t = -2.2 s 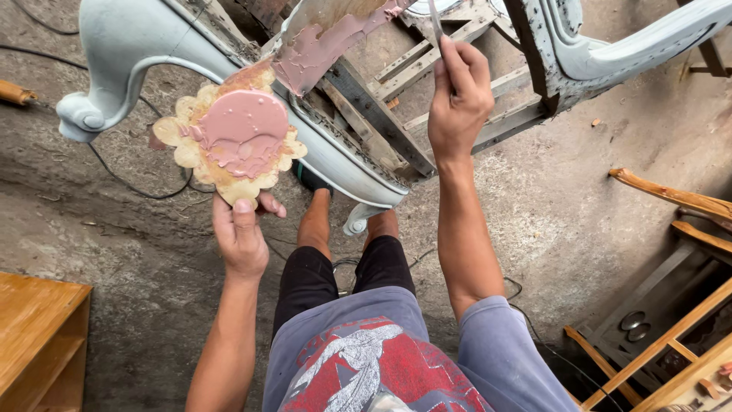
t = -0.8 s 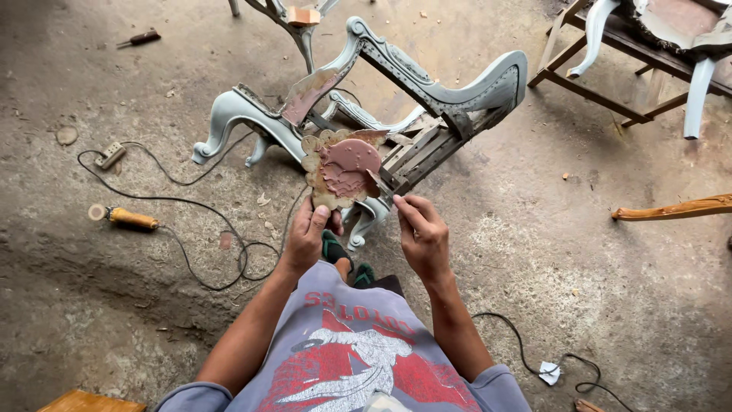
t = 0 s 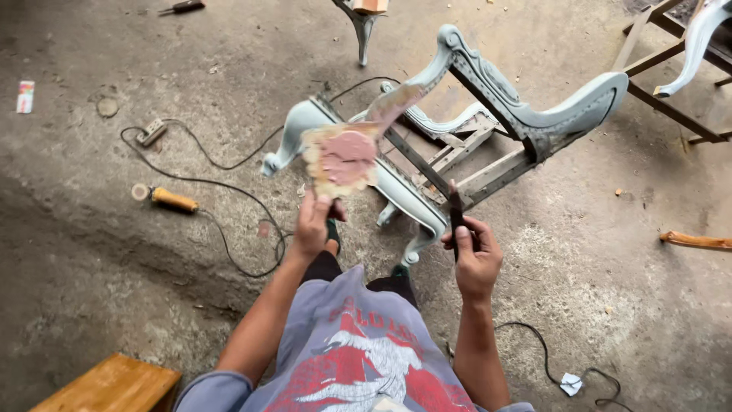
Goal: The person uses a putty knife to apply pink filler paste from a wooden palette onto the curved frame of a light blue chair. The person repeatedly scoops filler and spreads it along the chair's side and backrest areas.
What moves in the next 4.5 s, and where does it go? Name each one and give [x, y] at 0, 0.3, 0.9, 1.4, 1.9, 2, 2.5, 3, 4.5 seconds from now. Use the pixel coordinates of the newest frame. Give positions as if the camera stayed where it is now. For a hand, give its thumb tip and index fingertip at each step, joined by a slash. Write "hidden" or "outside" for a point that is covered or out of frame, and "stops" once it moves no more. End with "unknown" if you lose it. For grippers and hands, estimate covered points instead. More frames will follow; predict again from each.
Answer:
scalloped wooden palette with pink filler: [342, 159] [269, 73] [298, 54] stops
putty knife with dark handle: [456, 211] [416, 148] [429, 97] [390, 84] [424, 95] [427, 98] [421, 93] [406, 101] [425, 100]
left hand: [325, 193]/[335, 193] [268, 109]/[276, 110] [292, 84]/[293, 80] stops
right hand: [456, 227]/[455, 216] [418, 164]/[421, 152] [431, 111]/[434, 102] [404, 99]/[404, 91] [424, 115]/[428, 103] [425, 116]/[428, 102] [421, 112]/[424, 98] [413, 118]/[411, 105] [424, 115]/[426, 104]

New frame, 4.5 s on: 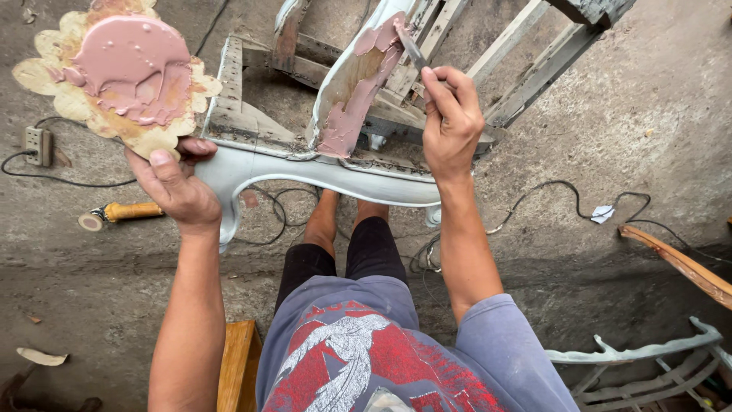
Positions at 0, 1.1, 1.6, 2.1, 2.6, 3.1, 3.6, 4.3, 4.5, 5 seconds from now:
scalloped wooden palette with pink filler: [124, 73] [133, 75] [150, 83] [173, 90] [173, 84] [160, 88] [160, 87] [161, 92] [160, 95] [164, 99]
putty knife with dark handle: [415, 55] [383, 80] [376, 71] [228, 109] [320, 138] [393, 73] [364, 88] [389, 56] [376, 60] [339, 113]
left hand: [154, 152]/[146, 122] [162, 155]/[156, 123] [172, 156]/[173, 129] [161, 163]/[184, 138] [162, 162]/[183, 135] [155, 160]/[175, 136] [155, 159]/[173, 133] [154, 161]/[176, 139] stops
right hand: [422, 87]/[422, 67] [402, 117]/[392, 92] [406, 106]/[393, 84] [266, 135]/[245, 120] [334, 147]/[317, 131] [406, 108]/[398, 86] [389, 121]/[374, 99] [406, 84]/[390, 63] [399, 99]/[385, 74] [370, 142]/[346, 121]

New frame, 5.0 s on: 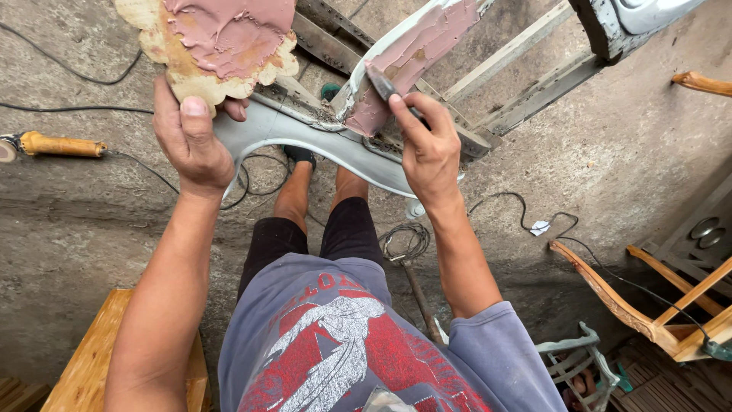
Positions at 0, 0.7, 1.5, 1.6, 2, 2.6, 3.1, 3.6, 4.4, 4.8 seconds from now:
scalloped wooden palette with pink filler: [210, 27] [209, 23] [209, 22] [206, 25] [211, 33] [223, 33] [223, 47] [224, 44] [227, 63] [223, 65]
putty knife with dark handle: [387, 89] [440, 61] [421, 101] [439, 62] [394, 96] [393, 100] [401, 77] [396, 123] [390, 114] [405, 107]
left hand: [190, 100]/[211, 82] [193, 100]/[203, 68] [192, 98]/[205, 74] [191, 98]/[207, 75] [191, 102]/[207, 75] [189, 101]/[213, 79] [188, 104]/[213, 82] [187, 105]/[212, 80] stops
right hand: [408, 126]/[396, 100] [453, 102]/[450, 75] [438, 124]/[426, 103] [449, 108]/[444, 85] [415, 132]/[404, 106] [424, 121]/[407, 106] [424, 108]/[415, 88] [415, 139]/[407, 126] [417, 126]/[402, 115] [422, 132]/[410, 116]

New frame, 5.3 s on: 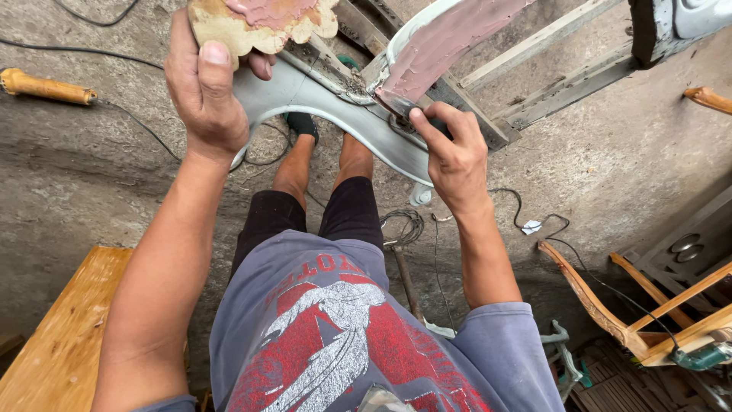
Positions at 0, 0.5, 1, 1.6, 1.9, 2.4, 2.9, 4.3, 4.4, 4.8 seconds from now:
scalloped wooden palette with pink filler: [261, 14] [256, 8] outside outside outside outside outside outside outside outside
putty knife with dark handle: [401, 106] [406, 110] [430, 102] [510, 51] [547, 39] [494, 47] [561, 21] [355, 60] [335, 44] [310, 76]
left hand: [214, 51]/[239, 22] [214, 48]/[237, 27] [219, 51]/[230, 12] [211, 46]/[221, 9] [213, 46]/[222, 9] [219, 50]/[227, 9] [215, 50]/[230, 10] [201, 48]/[236, 24] [202, 46]/[238, 29] [203, 59]/[237, 20]
right hand: [431, 130]/[413, 111] [436, 132]/[419, 113] [449, 125]/[441, 106] [520, 79]/[520, 58] [545, 65]/[551, 45] [507, 72]/[511, 52] [541, 59]/[548, 37] [386, 107]/[379, 81] [366, 88]/[358, 62] [365, 104]/[348, 83]

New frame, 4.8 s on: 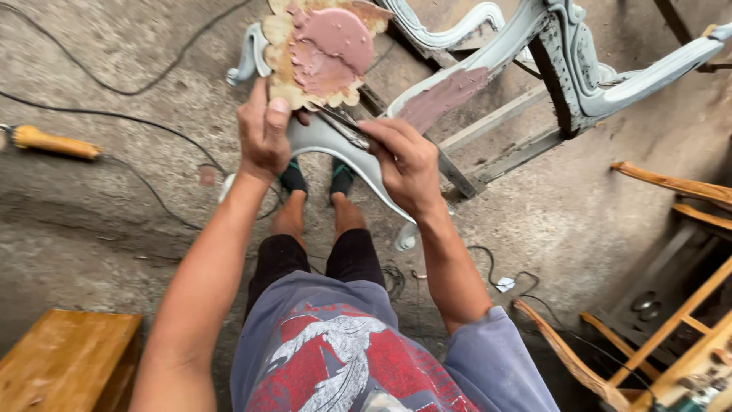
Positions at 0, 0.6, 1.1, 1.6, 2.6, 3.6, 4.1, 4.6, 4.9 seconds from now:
scalloped wooden palette with pink filler: [320, 49] [311, 81] [309, 86] [310, 89] [308, 87] [304, 80] stops
putty knife with dark handle: [343, 119] [449, 109] [435, 106] [434, 119] [474, 99] [474, 98] [498, 86] [496, 83] [454, 104]
left hand: [278, 101]/[293, 82] [280, 101]/[292, 85] [280, 105]/[295, 89] [276, 105]/[294, 99] [279, 108]/[292, 87] [279, 103]/[285, 86] stops
right hand: [380, 140]/[371, 124] [463, 128]/[459, 115] [445, 133]/[442, 121] [451, 140]/[446, 127] [485, 124]/[483, 109] [477, 127]/[478, 112] [491, 115]/[494, 100] [490, 114]/[493, 98] [469, 131]/[470, 117]

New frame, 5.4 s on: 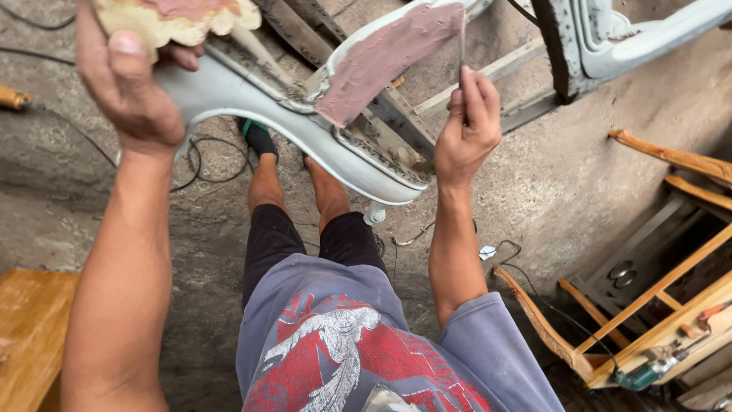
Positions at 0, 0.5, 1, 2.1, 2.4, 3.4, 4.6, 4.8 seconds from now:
scalloped wooden palette with pink filler: [177, 11] [192, 32] [172, 51] [161, 30] [146, 36] [164, 10] outside outside
putty knife with dark handle: [462, 48] [362, 100] [415, 32] [375, 132] [369, 131] [420, 85] [436, 51] [443, 86]
left hand: [124, 42]/[155, 14] [117, 45]/[178, 54] [122, 49]/[181, 64] [118, 21]/[161, 30] [120, 25]/[160, 32] [121, 25]/outside [109, 18]/outside [111, 18]/outside
right hand: [454, 95]/[458, 75] [387, 127]/[378, 108] [421, 73]/[414, 53] [388, 154]/[390, 143] [381, 151]/[377, 144] [430, 114]/[433, 100] [440, 83]/[447, 71] [451, 105]/[452, 91]

